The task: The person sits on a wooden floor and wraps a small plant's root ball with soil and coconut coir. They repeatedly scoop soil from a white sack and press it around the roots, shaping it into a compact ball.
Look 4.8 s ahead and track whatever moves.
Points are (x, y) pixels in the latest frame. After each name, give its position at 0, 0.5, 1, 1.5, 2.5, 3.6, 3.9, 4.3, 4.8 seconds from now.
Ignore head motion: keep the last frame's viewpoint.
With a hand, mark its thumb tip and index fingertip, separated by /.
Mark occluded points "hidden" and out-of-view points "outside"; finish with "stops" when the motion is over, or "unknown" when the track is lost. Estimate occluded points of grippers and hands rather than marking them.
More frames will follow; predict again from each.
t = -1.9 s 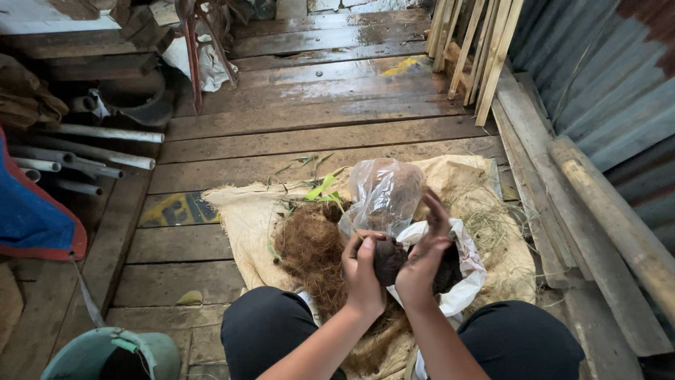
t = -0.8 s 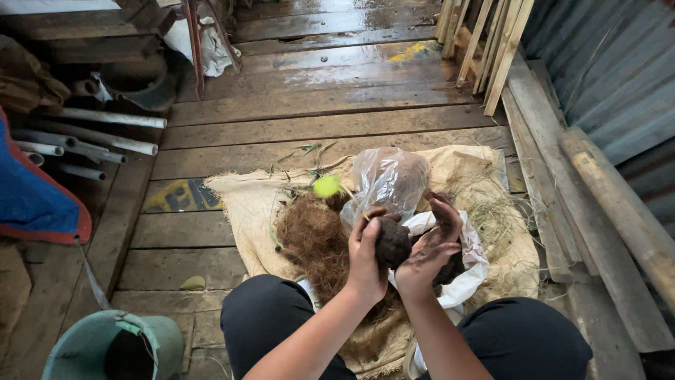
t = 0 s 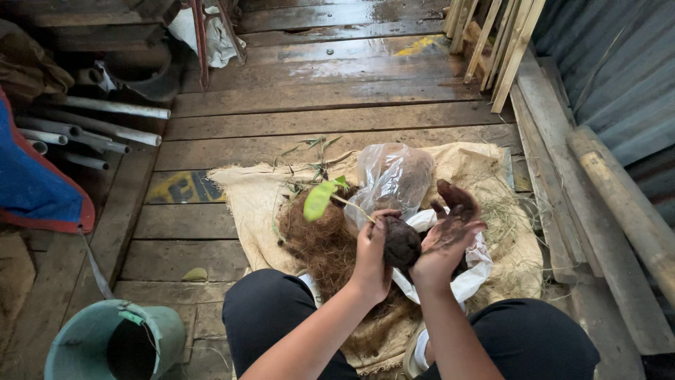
soil ball with green seedling: (401, 244) (393, 245) (373, 226) (375, 224) (382, 220) (373, 225) (351, 225) (396, 257) (378, 255)
left hand: (379, 217)/(395, 214) (379, 219)/(384, 220) (349, 208)/(367, 205) (355, 213)/(359, 201) (362, 207)/(376, 198) (349, 212)/(365, 208) (310, 205)/(343, 200) (361, 238)/(398, 230) (314, 229)/(325, 194)
right hand: (486, 228)/(456, 195) (448, 241)/(431, 199) (413, 218)/(395, 197) (377, 235)/(380, 216) (398, 235)/(403, 210) (374, 246)/(388, 219) (373, 262)/(368, 222) (439, 251)/(418, 201) (390, 259)/(381, 233)

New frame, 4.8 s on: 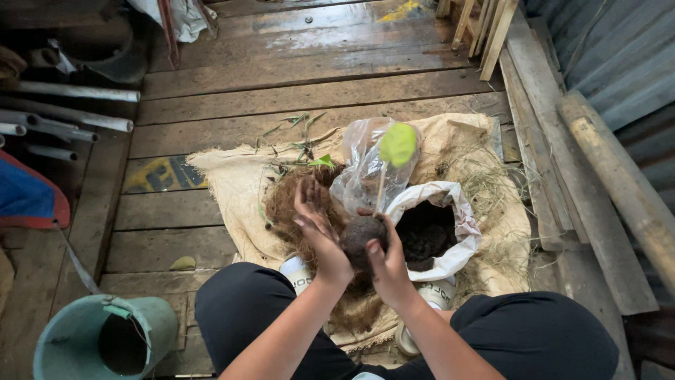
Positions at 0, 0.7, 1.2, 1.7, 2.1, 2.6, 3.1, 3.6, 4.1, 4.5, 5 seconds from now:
soil ball with green seedling: (364, 241) (362, 247) (368, 224) (373, 248) (373, 242) (352, 224) (374, 242) (389, 256) (372, 260) (404, 227) (362, 226)
left hand: (293, 219)/(305, 179) (274, 215)/(297, 176) (361, 213)/(369, 199) (338, 226)/(342, 187) (324, 225)/(343, 192) (328, 201)/(344, 194) (379, 230)/(379, 230) (383, 248)/(396, 231) (302, 222)/(336, 191) (370, 238)/(389, 200) (355, 214)/(359, 215)
right hand: (375, 244)/(367, 216) (358, 246)/(362, 228) (410, 230)/(395, 193) (404, 235)/(376, 192) (363, 240)/(369, 223) (380, 248)/(365, 205) (398, 242)/(398, 196) (456, 219)/(424, 184) (355, 258)/(359, 245) (419, 216)/(425, 205) (426, 226)/(401, 202)

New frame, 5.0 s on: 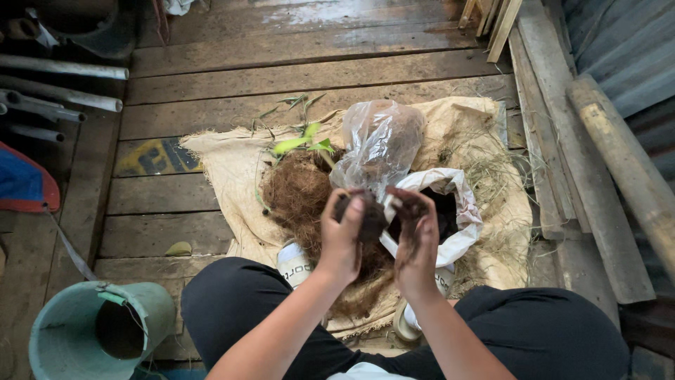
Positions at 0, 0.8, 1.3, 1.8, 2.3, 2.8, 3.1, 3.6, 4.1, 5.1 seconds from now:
soil ball with green seedling: (364, 217) (381, 239) (372, 226) (380, 230) (382, 240) (361, 234) (386, 230) (375, 234) (386, 236) (383, 243)
left hand: (357, 205)/(360, 206) (327, 223)/(349, 181) (351, 204)/(369, 204) (386, 223)/(382, 208) (390, 224)/(391, 224) (290, 216)/(312, 169) (309, 207)/(343, 166) (332, 216)/(383, 201) (382, 227)/(380, 201) (379, 225)/(385, 214)
right hand: (431, 219)/(405, 193) (361, 254)/(371, 220) (426, 244)/(405, 196) (437, 241)/(413, 196) (435, 246)/(418, 198) (361, 228)/(358, 205) (378, 221)/(380, 210) (401, 225)/(402, 184) (444, 211)/(421, 176) (437, 216)/(403, 184)

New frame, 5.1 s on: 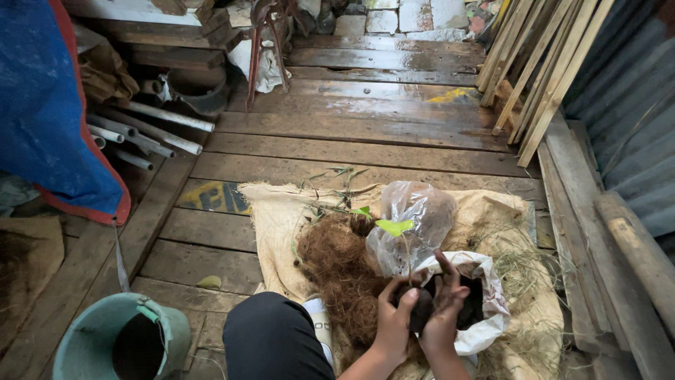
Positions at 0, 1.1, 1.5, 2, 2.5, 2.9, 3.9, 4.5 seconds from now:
soil ball with green seedling: (415, 307) (419, 296) (402, 303) (418, 310) (421, 302) (414, 308) (422, 307) (426, 311)
left hand: (414, 289)/(419, 280) (367, 281)/(371, 253) (369, 277)/(398, 257) (406, 285)/(419, 286) (403, 278)/(409, 273) (400, 281)/(409, 288) (400, 280)/(420, 278) (407, 287)/(427, 287)
right hand: (470, 289)/(438, 256) (409, 286)/(415, 277) (406, 296)/(417, 271) (468, 300)/(451, 266) (465, 307)/(453, 268) (426, 320)/(422, 277) (453, 335)/(443, 277) (466, 310)/(451, 268)

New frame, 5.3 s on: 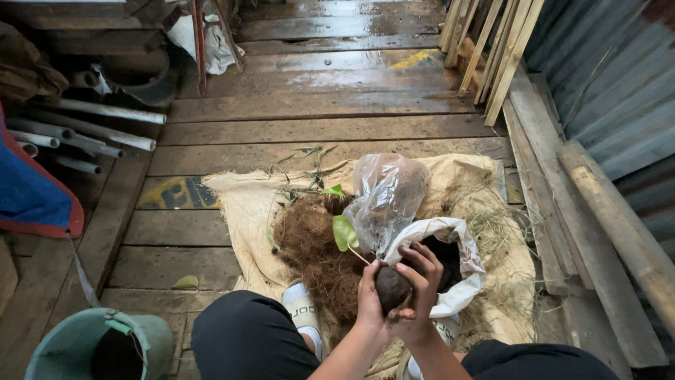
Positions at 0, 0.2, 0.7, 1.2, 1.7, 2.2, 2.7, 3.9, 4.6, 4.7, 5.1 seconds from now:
soil ball with green seedling: (391, 287) (391, 288) (370, 284) (380, 283) (380, 299) (395, 277) (378, 269) (378, 272) (375, 273) stops
left hand: (372, 260)/(390, 262) (371, 263)/(390, 269) (316, 263)/(345, 240) (335, 261)/(347, 237) (321, 248)/(376, 226) (386, 260)/(400, 253) (361, 248)/(373, 250) (353, 255)/(371, 252) (351, 258)/(368, 254) stops
right hand: (405, 307)/(400, 263) (414, 298)/(409, 254) (370, 272)/(370, 253) (382, 262)/(376, 260) (375, 293)/(373, 276) (441, 259)/(443, 229) (451, 220)/(452, 222) (414, 303)/(420, 268) (412, 299)/(416, 268) (414, 298)/(416, 268) (425, 278)/(420, 270)

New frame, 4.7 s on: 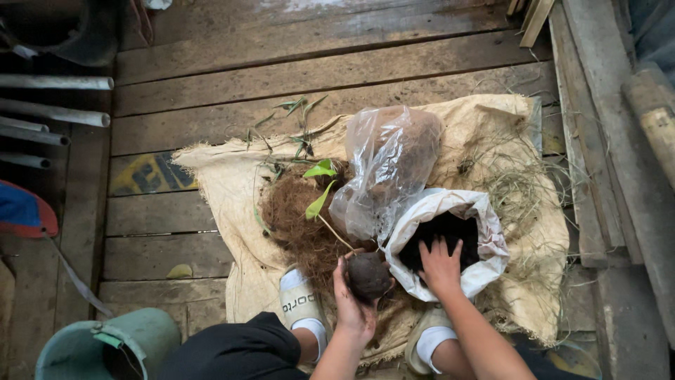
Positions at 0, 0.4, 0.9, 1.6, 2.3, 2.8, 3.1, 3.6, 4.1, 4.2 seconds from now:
soil ball with green seedling: (367, 275) (368, 274) (370, 265) (366, 255) (370, 252) (372, 251) (373, 250) (373, 252) stops
handful of dark soil: hidden hidden (463, 216) (478, 219) (467, 226) (465, 225) (462, 227) (462, 221) (459, 229) (460, 229)
left hand: (338, 259)/(360, 250) (337, 259)/(358, 250) (341, 250)/(363, 240) (337, 237)/(362, 227) (343, 236)/(367, 230) stops
right hand: (421, 273)/(422, 240) (433, 250)/(427, 242) (450, 215)/(462, 214) (518, 208)/(483, 207) (487, 204)/(468, 206) (485, 206)/(466, 207) (483, 205)/(465, 214) (479, 207)/(460, 206) (475, 211)/(451, 219) (474, 210)/(454, 220)

